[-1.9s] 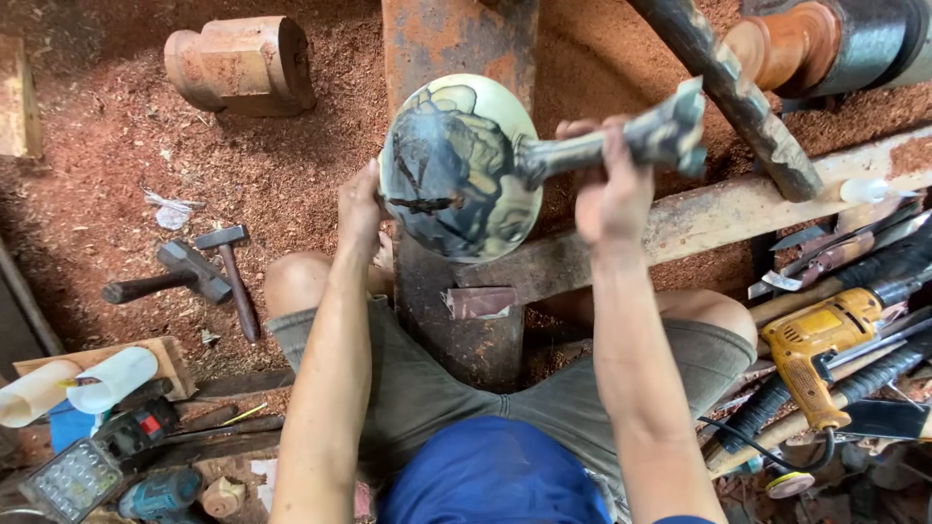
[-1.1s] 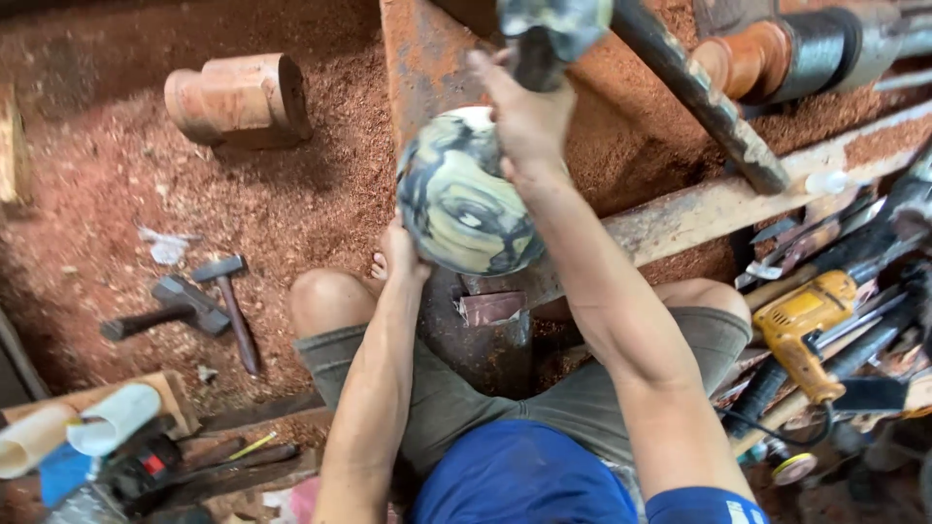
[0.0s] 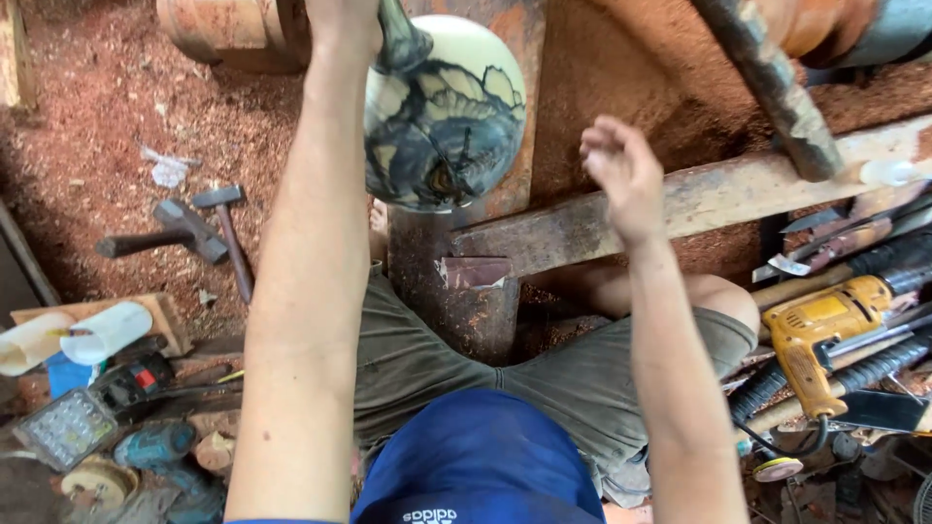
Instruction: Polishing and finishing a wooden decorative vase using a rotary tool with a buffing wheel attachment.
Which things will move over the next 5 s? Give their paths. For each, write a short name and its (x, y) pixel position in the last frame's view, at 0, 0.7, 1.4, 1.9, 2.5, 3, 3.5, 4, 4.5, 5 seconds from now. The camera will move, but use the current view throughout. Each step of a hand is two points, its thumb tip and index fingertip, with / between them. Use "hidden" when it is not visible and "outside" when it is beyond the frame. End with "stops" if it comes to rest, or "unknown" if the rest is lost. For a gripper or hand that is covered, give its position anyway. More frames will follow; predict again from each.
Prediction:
cream and black wooden vase: (441, 114) (438, 127) (487, 124) (453, 86) (442, 105) (459, 87) (478, 104) (447, 89) stops
yellow drill with buffing wheel: (826, 319) (826, 319) (826, 319) (826, 319) (826, 319) (850, 343) outside (622, 509) (463, 321) (508, 281)
left hand: outside outside/(448, 1) outside unknown
right hand: (589, 156)/(599, 119) (505, 198)/(521, 153) (509, 214)/(559, 161) (499, 192)/(541, 139) (631, 259)/(690, 212) (787, 380)/(901, 356) (850, 494)/outside outside (515, 372)/(515, 336) (532, 316)/(538, 286)

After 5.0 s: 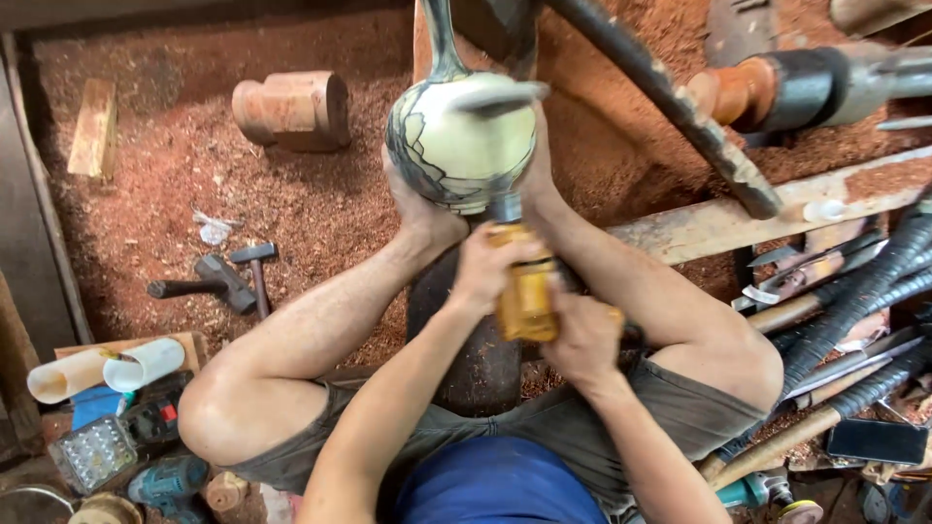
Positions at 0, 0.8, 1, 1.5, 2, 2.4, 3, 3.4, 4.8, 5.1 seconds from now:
yellow drill with buffing wheel: (523, 279) (560, 245) (573, 232) (551, 234) (491, 282) (515, 282) (479, 300) (496, 300) (510, 306) (503, 305)
left hand: (534, 242)/(523, 229) (561, 229)/(548, 217) (574, 218)/(558, 210) (555, 215)/(540, 204) (484, 268)/(488, 253) (522, 270)/(514, 250) (470, 293)/(472, 279) (495, 295)/(496, 276) (504, 299)/(505, 276) (487, 302)/(493, 280)
right hand: (545, 314)/(549, 277) (566, 305)/(582, 258) (567, 297)/(598, 245) (564, 307)/(577, 243) (519, 334)/(512, 286) (523, 326)/(546, 287) (507, 340)/(501, 306) (518, 346)/(517, 309) (529, 355)/(528, 321) (526, 359)/(512, 321)

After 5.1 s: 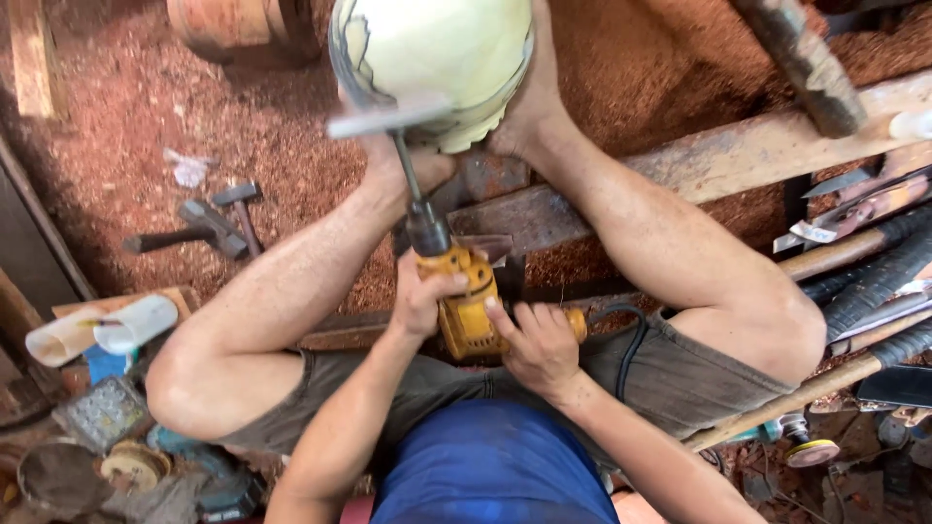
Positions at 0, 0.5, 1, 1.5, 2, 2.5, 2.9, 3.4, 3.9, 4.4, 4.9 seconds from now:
yellow drill with buffing wheel: (463, 297) (456, 297) (522, 269) (520, 276) (515, 255) (507, 276) (550, 232) (552, 202) (540, 249) (538, 240) (514, 241)
left hand: (458, 279)/(466, 250) (454, 280)/(460, 254) (531, 225)/(519, 207) (522, 237)/(517, 222) (514, 230)/(521, 212) (497, 245)/(504, 218) (556, 184)/(547, 172) (563, 157)/(549, 145) (544, 201)/(533, 189) (552, 186)/(540, 173) (524, 204)/(518, 189)
right hand: (512, 330)/(489, 297) (507, 330)/(485, 294) (550, 315)/(561, 259) (553, 317)/(557, 260) (555, 314)/(552, 257) (553, 317)/(538, 269) (581, 287)/(593, 221) (580, 264)/(597, 193) (570, 301)/(582, 239) (562, 284)/(579, 226) (545, 296)/(562, 232)

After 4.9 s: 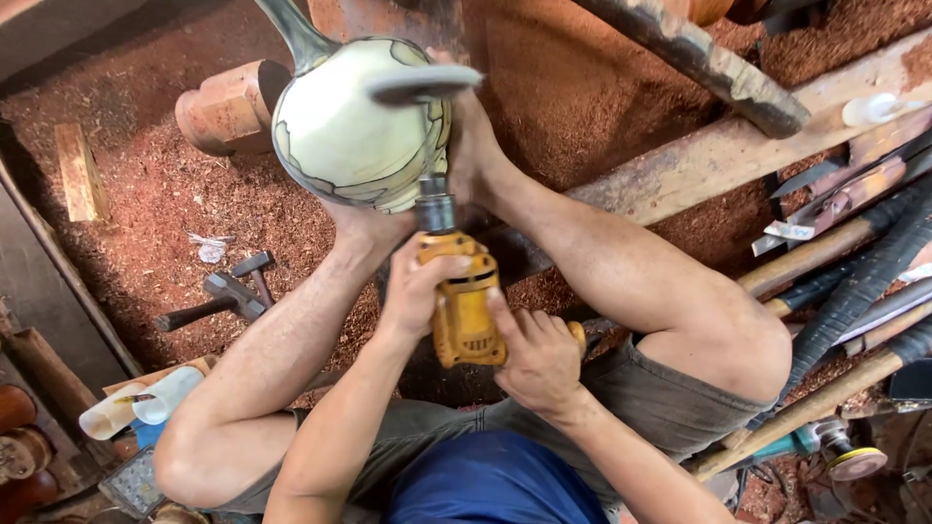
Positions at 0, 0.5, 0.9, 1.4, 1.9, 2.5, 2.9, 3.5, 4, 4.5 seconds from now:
yellow drill with buffing wheel: (462, 295) (485, 266) (437, 303) (446, 290) (438, 275) (460, 287) (406, 334) (444, 341) (437, 349) (478, 336)
left hand: (463, 261)/(461, 245) (487, 225)/(481, 211) (432, 268)/(428, 246) (441, 259)/(438, 238) (432, 222)/(436, 214) (458, 247)/(464, 240) (399, 313)/(405, 293) (438, 316)/(438, 297) (435, 326)/(438, 308) (480, 312)/(477, 292)
right hand: (508, 341)/(499, 284) (509, 313)/(519, 256) (486, 337)/(474, 287) (492, 322)/(482, 277) (488, 331)/(462, 263) (495, 335)/(477, 288) (468, 350)/(427, 328) (494, 354)/(474, 339) (487, 363)/(460, 342) (510, 356)/(505, 339)

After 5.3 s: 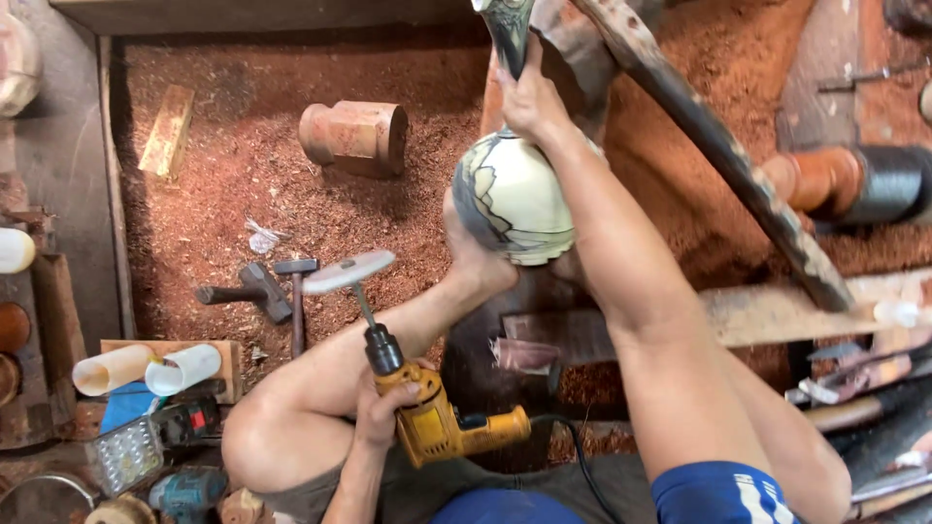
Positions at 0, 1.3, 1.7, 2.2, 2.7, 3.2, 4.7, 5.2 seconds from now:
cream and black wooden vase: (515, 189) (539, 192) stops
yellow drill with buffing wheel: (422, 412) (516, 393) (574, 384) (570, 380) (552, 380) (624, 369) (589, 381) (572, 381)
left hand: (411, 388)/(414, 363) (511, 355)/(515, 336) (584, 350)/(572, 331) (584, 350)/(572, 328) (558, 348)/(552, 327) (648, 337)/(634, 323) (606, 354)/(597, 336) (587, 355)/(577, 334)
right hand: (501, 68)/(529, 29) (544, 438)/(550, 378) (578, 417)/(622, 383) (592, 420)/(615, 377) (580, 419)/(595, 372) (605, 409)/(670, 371) (591, 417)/(637, 381) (592, 419)/(617, 378)

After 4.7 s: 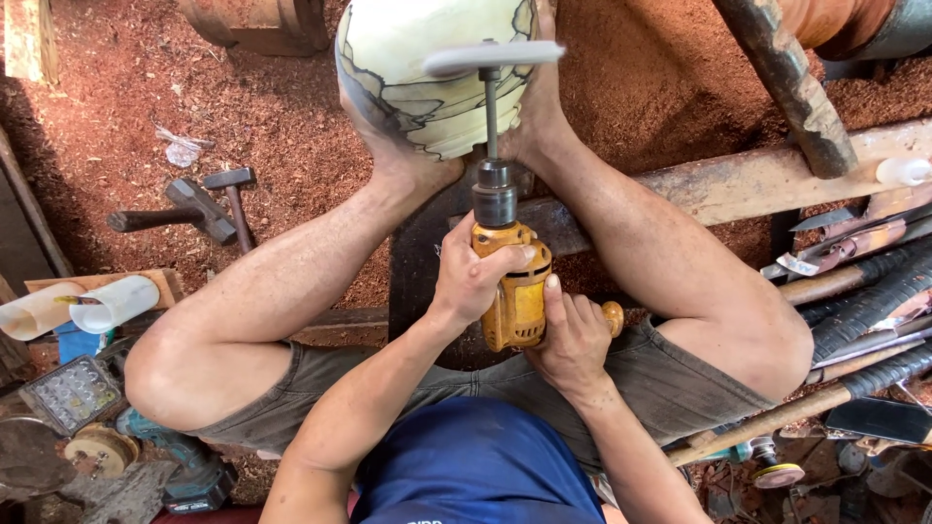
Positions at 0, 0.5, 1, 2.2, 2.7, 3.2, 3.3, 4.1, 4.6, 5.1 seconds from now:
yellow drill with buffing wheel: (511, 282) (492, 285) (456, 285) (464, 282) (474, 280) (475, 277) (456, 280) (543, 257) (542, 246) (459, 296)
left hand: (523, 251)/(516, 232) (501, 255)/(492, 233) (457, 253)/(451, 232) (471, 251)/(463, 233) (482, 250)/(475, 230) (483, 245)/(472, 226) (463, 248)/(455, 230) (571, 205)/(552, 188) (566, 210)/(546, 190) (462, 258)/(456, 236)
right hand: (525, 319)/(558, 277) (526, 321)/(535, 276) (503, 311)/(490, 272) (498, 304)/(500, 274) (494, 303)/(510, 275) (499, 301)/(509, 270) (498, 298)/(494, 270) (538, 290)/(589, 247) (541, 297)/(591, 245) (501, 325)/(497, 281)

